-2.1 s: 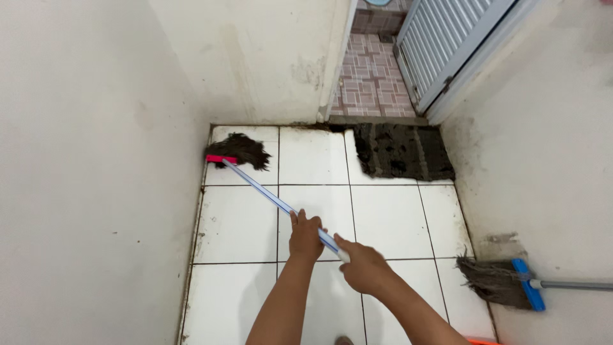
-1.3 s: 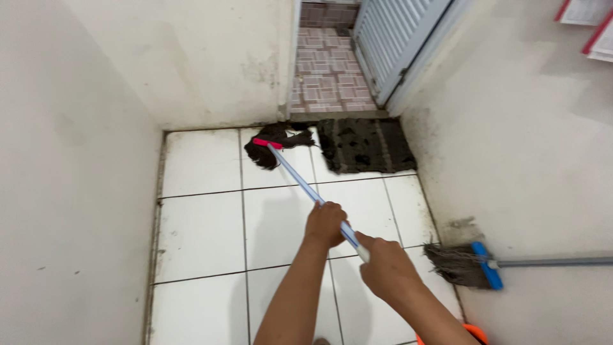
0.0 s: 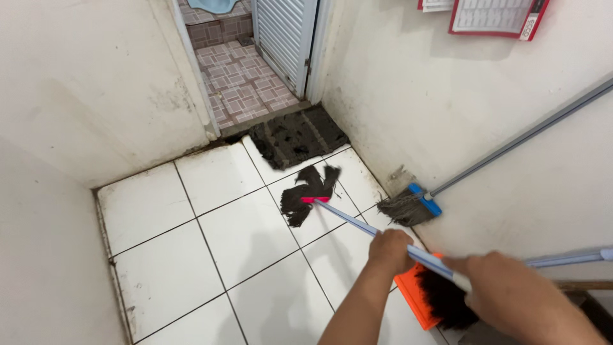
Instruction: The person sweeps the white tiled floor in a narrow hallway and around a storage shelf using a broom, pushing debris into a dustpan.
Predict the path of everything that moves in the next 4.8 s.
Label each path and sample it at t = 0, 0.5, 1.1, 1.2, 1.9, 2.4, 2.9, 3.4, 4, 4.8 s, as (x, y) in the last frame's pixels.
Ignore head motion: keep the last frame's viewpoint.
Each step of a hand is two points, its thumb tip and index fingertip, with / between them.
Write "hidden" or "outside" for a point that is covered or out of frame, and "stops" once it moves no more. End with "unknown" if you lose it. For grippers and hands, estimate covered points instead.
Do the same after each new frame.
string mop with pink clamp and light blue handle: (349, 219) (270, 284) (433, 321) (434, 325) outside outside outside outside outside outside
left hand: (410, 261)/(408, 258) (325, 261)/(325, 265) (469, 267)/(455, 272) (466, 270)/(455, 275) outside (427, 344)/outside outside outside outside outside
right hand: (476, 301)/(446, 261) (370, 246)/(369, 253) (544, 264)/(552, 303) (556, 276)/(557, 310) outside outside outside outside outside outside

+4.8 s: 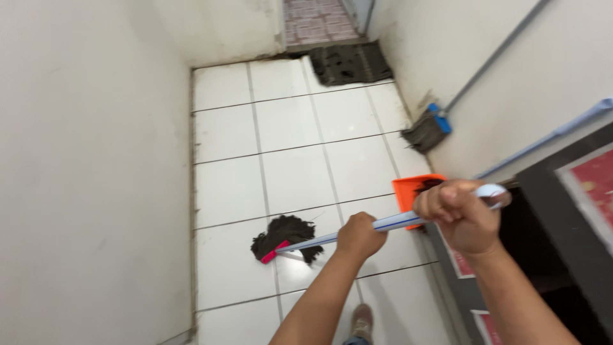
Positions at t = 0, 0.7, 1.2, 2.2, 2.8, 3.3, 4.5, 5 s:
string mop with pink clamp and light blue handle: (320, 241) (333, 248) (344, 265) (478, 342) (385, 225) (462, 336) (332, 277) outside
left hand: (384, 227)/(378, 234) (397, 244)/(390, 257) (421, 279)/(416, 280) outside (397, 259)/(400, 253) outside (353, 294)/(351, 289) outside
right hand: (451, 188)/(461, 214) (419, 262)/(433, 294) (517, 284)/(516, 324) outside (472, 305)/(462, 320) outside outside outside

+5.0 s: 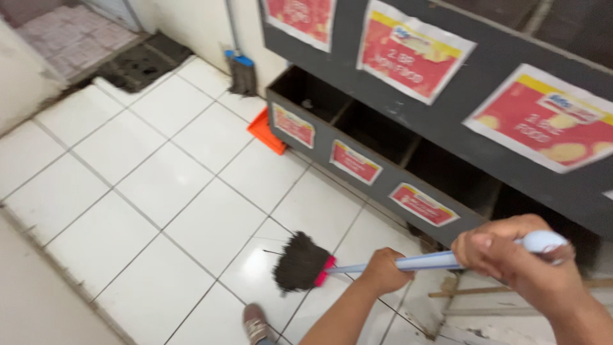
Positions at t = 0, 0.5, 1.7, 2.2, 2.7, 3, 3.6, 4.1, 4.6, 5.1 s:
string mop with pink clamp and light blue handle: (359, 268) (324, 263) (200, 161) (185, 110) (173, 136) (127, 111) (136, 131) (58, 135) (9, 127) outside
left hand: (414, 272)/(409, 269) (389, 271)/(380, 274) (254, 182)/(259, 184) (240, 140)/(236, 130) (226, 155)/(230, 154) (189, 132)/(185, 127) (197, 155)/(199, 152) (128, 159)/(126, 154) (90, 137)/(89, 129) (28, 128)/(23, 134)
right hand: (482, 239)/(508, 268) (495, 254)/(506, 282) (252, 165)/(254, 184) (237, 111)/(236, 124) (254, 100)/(250, 115) (167, 92)/(176, 107) (196, 109)/(207, 121) (91, 133)/(106, 142) (37, 101)/(63, 112) outside

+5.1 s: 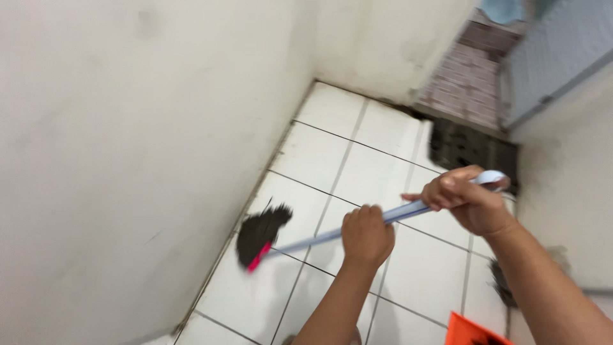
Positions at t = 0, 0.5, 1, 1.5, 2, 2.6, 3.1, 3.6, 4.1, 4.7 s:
string mop with pink clamp and light blue handle: (324, 238) (255, 332) (373, 198) (328, 249) (289, 309) (412, 156) (399, 178) (278, 275) outside (287, 296)
left hand: (386, 226)/(378, 223) (297, 272)/(294, 283) (428, 176)/(417, 199) (379, 215)/(378, 221) (338, 266)/(335, 266) (443, 188)/(436, 187) (464, 161)/(448, 167) (344, 217)/(336, 221) (229, 302)/(229, 304) (353, 220)/(346, 244)
right hand: (449, 182)/(467, 203) (322, 236)/(341, 250) (510, 153)/(522, 180) (456, 144)/(466, 171) (382, 205)/(395, 218) (460, 186)/(456, 194) (503, 128)/(500, 153) (353, 179)/(365, 196) (172, 322)/(205, 334) (369, 208)/(392, 247)

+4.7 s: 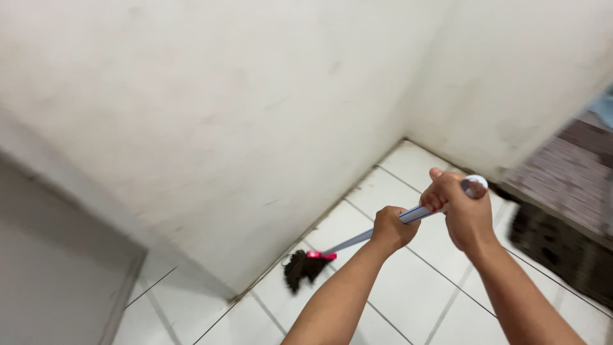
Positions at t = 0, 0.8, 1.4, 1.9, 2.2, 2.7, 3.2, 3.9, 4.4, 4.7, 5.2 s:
string mop with pink clamp and light blue handle: (359, 239) (472, 247) (472, 198) (458, 195) (457, 190) (445, 200) (448, 210) (449, 197) (454, 229) (453, 204) (468, 244)
left hand: (417, 217)/(406, 234) (486, 283)/(479, 294) (482, 239)/(479, 251) (468, 238)/(468, 245) (471, 226)/(469, 235) (446, 240)/(442, 249) (460, 258)/(470, 266) (449, 233)/(444, 244) (472, 290)/(473, 300) (448, 254)/(450, 265) (488, 326)/(497, 326)
right hand: (437, 173)/(446, 200) (486, 317)/(481, 308) (484, 238)/(478, 242) (472, 235)/(465, 235) (469, 224)/(477, 224) (439, 250)/(440, 250) (469, 270)/(473, 277) (447, 249)/(446, 248) (480, 291)/(487, 285) (445, 258)/(447, 256) outside/(498, 340)

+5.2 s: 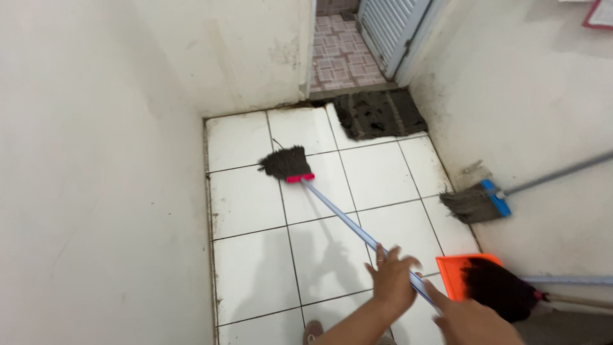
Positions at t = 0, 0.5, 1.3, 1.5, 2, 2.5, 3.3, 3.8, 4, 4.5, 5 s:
string mop with pink clamp and light blue handle: (344, 218) (334, 183) (357, 185) (361, 168) (354, 238) (337, 198) outside (449, 334) (425, 334) outside outside
left hand: (415, 280)/(417, 270) (360, 241)/(361, 219) (375, 256)/(383, 229) (362, 249)/(365, 223) (413, 299)/(410, 293) (357, 247)/(362, 239) outside outside (418, 318)/(410, 310) outside outside
right hand: (441, 323)/(429, 284) (356, 257)/(356, 236) (389, 265)/(387, 246) (388, 235)/(383, 215) outside/(449, 320) (388, 275)/(384, 253) outside outside outside outside outside

